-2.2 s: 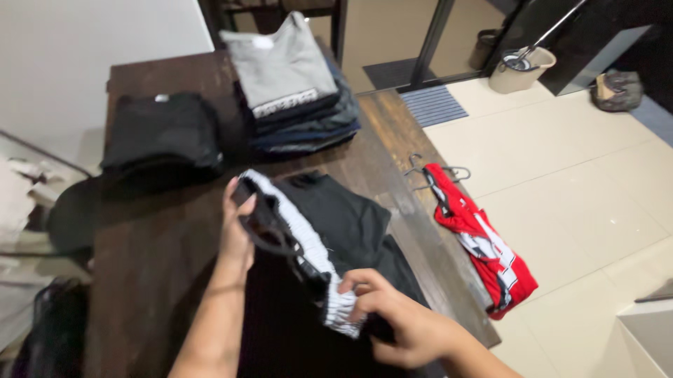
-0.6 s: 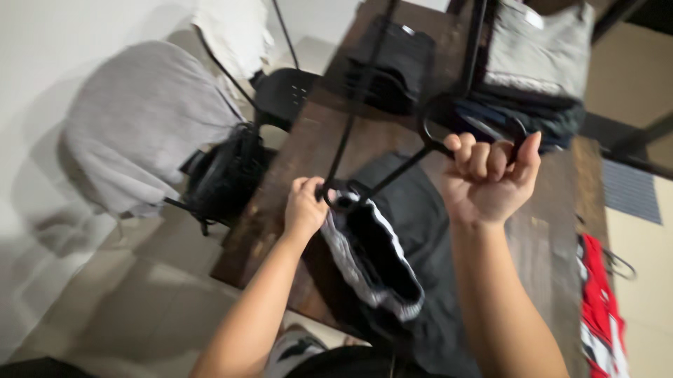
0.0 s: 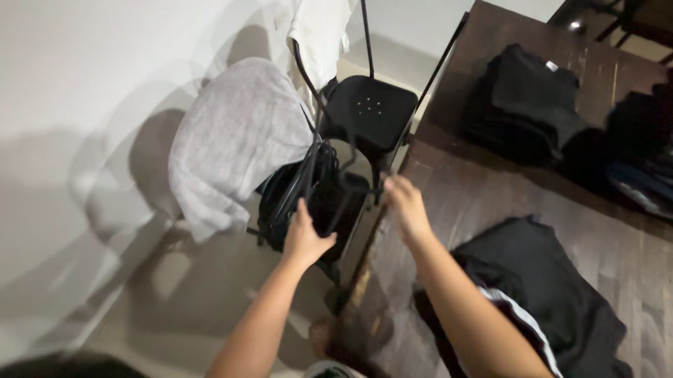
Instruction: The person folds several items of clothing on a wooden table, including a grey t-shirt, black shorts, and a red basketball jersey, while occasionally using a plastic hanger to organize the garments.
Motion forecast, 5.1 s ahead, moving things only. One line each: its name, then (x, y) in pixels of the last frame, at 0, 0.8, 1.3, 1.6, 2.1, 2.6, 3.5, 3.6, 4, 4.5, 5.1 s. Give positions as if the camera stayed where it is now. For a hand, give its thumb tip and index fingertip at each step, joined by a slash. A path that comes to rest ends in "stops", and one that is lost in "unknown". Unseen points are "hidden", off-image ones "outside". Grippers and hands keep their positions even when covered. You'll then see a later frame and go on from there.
black shorts with white inner waistband: (531, 305) (531, 305) (527, 332) (529, 353) outside outside (649, 359) (613, 321) (641, 338) (646, 348) (500, 319)
black plastic hanger: (339, 173) (299, 192) hidden hidden hidden hidden hidden hidden hidden hidden hidden
left hand: (336, 236)/(298, 197) (286, 232)/(263, 205) (393, 208)/(389, 200) (500, 323)/(513, 293) outside outside outside outside (535, 348)/(522, 330) (587, 348)/(579, 340) outside
right hand: (388, 182)/(382, 178) (397, 247)/(402, 236) (489, 302)/(509, 289) (568, 364)/(576, 358) outside (556, 361)/(552, 355) outside outside outside outside outside

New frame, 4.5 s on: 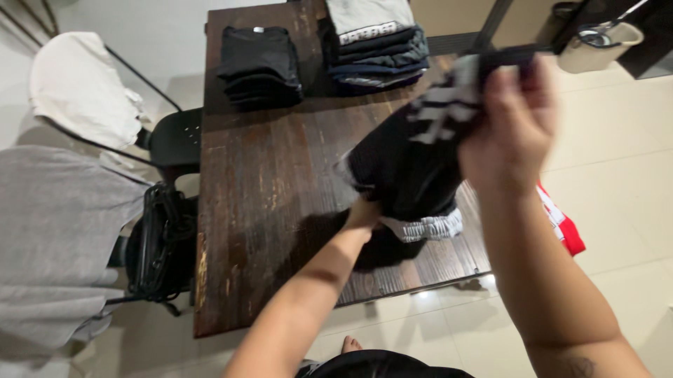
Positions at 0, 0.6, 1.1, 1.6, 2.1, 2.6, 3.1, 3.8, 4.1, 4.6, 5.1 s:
black shorts with white inner waistband: (415, 168) (336, 215) (404, 226) (327, 212) (356, 241) (328, 248) (265, 170) (300, 186) (331, 188) (337, 69) (381, 144)
left hand: (386, 194)/(390, 193) (397, 195)/(381, 199) (454, 305)/(443, 297) (168, 181)/(203, 175) (303, 239)/(305, 226) (263, 268)/(253, 251) (120, 109)/(109, 99) (157, 123)/(158, 101) (233, 110)/(193, 84) (237, 44)/(216, 15) (321, 26)/(311, 13)
right hand: (507, 82)/(506, 83) (399, 228)/(390, 216) (322, 213)/(310, 197) (478, 159)/(471, 163) (410, 181)/(400, 172) (385, 198)/(378, 193) (373, 65)/(364, 40) (424, 69)/(435, 54) (432, 64)/(449, 42) (452, 31)/(469, 6) (442, 8)/outside

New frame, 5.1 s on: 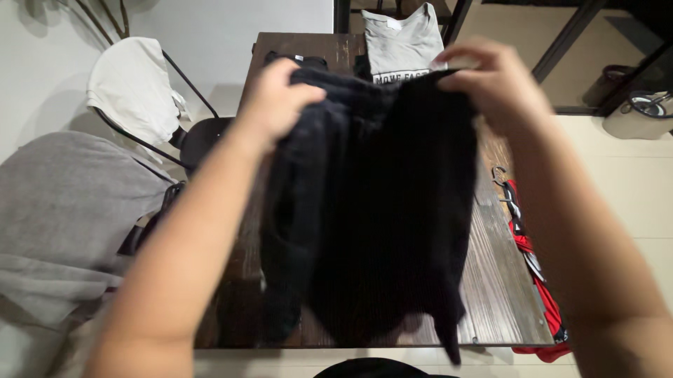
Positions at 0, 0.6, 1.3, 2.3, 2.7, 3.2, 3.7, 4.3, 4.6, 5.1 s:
black shorts with white inner waistband: (373, 205) (381, 185) (379, 188) (401, 146) (383, 170) (365, 234) (355, 248) (327, 251) (326, 249) (324, 259)
left hand: (322, 91)/(316, 77) (406, 146)/(379, 85) (380, 139)/(360, 88) (299, 166)/(287, 157) (281, 201)/(288, 195) (295, 292)/(298, 270) (330, 260)/(327, 240) (305, 223)/(313, 219) (282, 223)/(299, 229) (298, 246)/(275, 235)
right hand: (444, 83)/(444, 65) (399, 130)/(389, 101) (374, 141)/(377, 83) (519, 82)/(517, 32) (488, 181)/(485, 176) (453, 238)/(467, 230) (433, 241)/(440, 244) (357, 233)/(376, 195) (291, 271)/(306, 231) (324, 279)/(332, 253)

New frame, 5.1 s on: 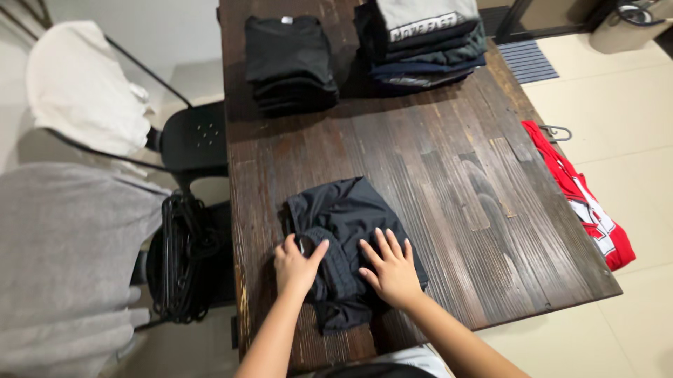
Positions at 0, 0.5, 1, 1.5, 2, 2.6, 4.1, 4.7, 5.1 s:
black shorts with white inner waistband: (352, 247) (363, 243) (442, 181) (486, 143) (473, 126) stops
red basketball jersey: (584, 200) (584, 200) (584, 200) (584, 200) (567, 167) (576, 182) (548, 281) (555, 258) (449, 251)
grey plastic hanger: (548, 131) (548, 131) (548, 131) (548, 131) (548, 131) (526, 153) (353, 203) (376, 287) (198, 364)
left hand: (323, 242)/(292, 233) (340, 233)/(313, 223) (423, 174)/(393, 171) (472, 134)/(461, 121) (477, 134)/(473, 129) (487, 131)/(486, 122) (309, 275)/(310, 256) (356, 307)/(368, 317) (230, 374)/outside
right hand: (361, 271)/(363, 241) (412, 257)/(426, 256) (488, 184)/(493, 184) (520, 164)/(522, 165) (513, 192)/(536, 177) (560, 196)/(556, 197) (463, 182)/(455, 179) (371, 192)/(367, 179) (383, 142)/(379, 141)

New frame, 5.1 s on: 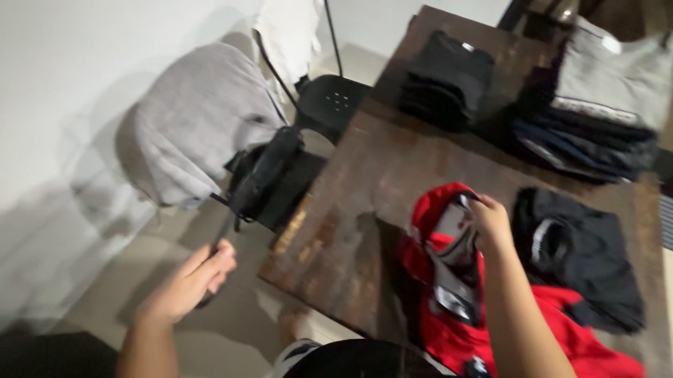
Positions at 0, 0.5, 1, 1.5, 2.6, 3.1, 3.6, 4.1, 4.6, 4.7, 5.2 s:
red basketball jersey: (473, 294) (403, 241) (391, 234) (383, 225) outside (355, 360) (292, 282) (203, 251) (310, 227) (309, 222) (272, 289)
grey plastic hanger: (226, 231) (239, 157) (251, 158) (253, 154) hidden hidden hidden hidden hidden hidden hidden
left hand: (235, 258)/(236, 270) (250, 198)/(243, 202) (256, 197)/(250, 195) (257, 196)/(255, 182) (275, 230)/(288, 200) (273, 259)/(241, 246) (223, 179)/(198, 172) (220, 135)/(204, 134) (215, 132)/(203, 131) (210, 133)/(199, 131) (204, 166)/(184, 156)
right hand: (465, 203)/(462, 200) (400, 185)/(397, 174) (379, 210)/(376, 203) (350, 188)/(350, 183) (307, 234)/(296, 217) unknown

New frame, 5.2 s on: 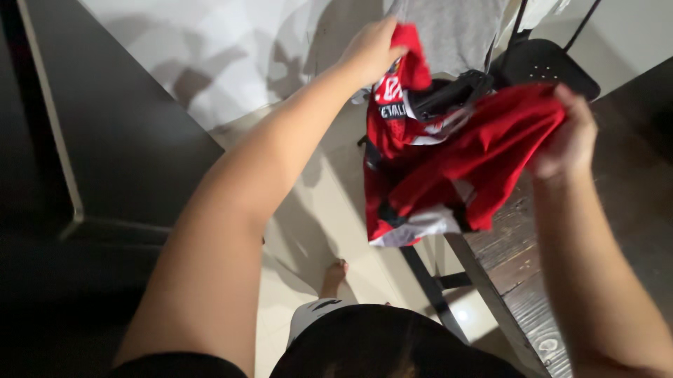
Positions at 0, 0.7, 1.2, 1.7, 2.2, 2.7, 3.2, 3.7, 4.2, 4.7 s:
red basketball jersey: (442, 158) (433, 100) (385, 134) (402, 134) (479, 124) (467, 117) (417, 138) (373, 139) (399, 90) (447, 76)
left hand: (404, 48)/(393, 30) (457, 88)/(454, 86) (431, 75)/(432, 69) (440, 61)/(440, 54) (384, 135)/(377, 122) outside outside/(481, 8) outside (274, 30)/(276, 30) outside
right hand: (562, 93)/(541, 88) outside (465, 41)/(471, 41) (470, 53)/(458, 32) outside (652, 152)/(617, 134) (423, 142)/(439, 111) (496, 122)/(495, 109) (561, 38)/(573, 31) outside

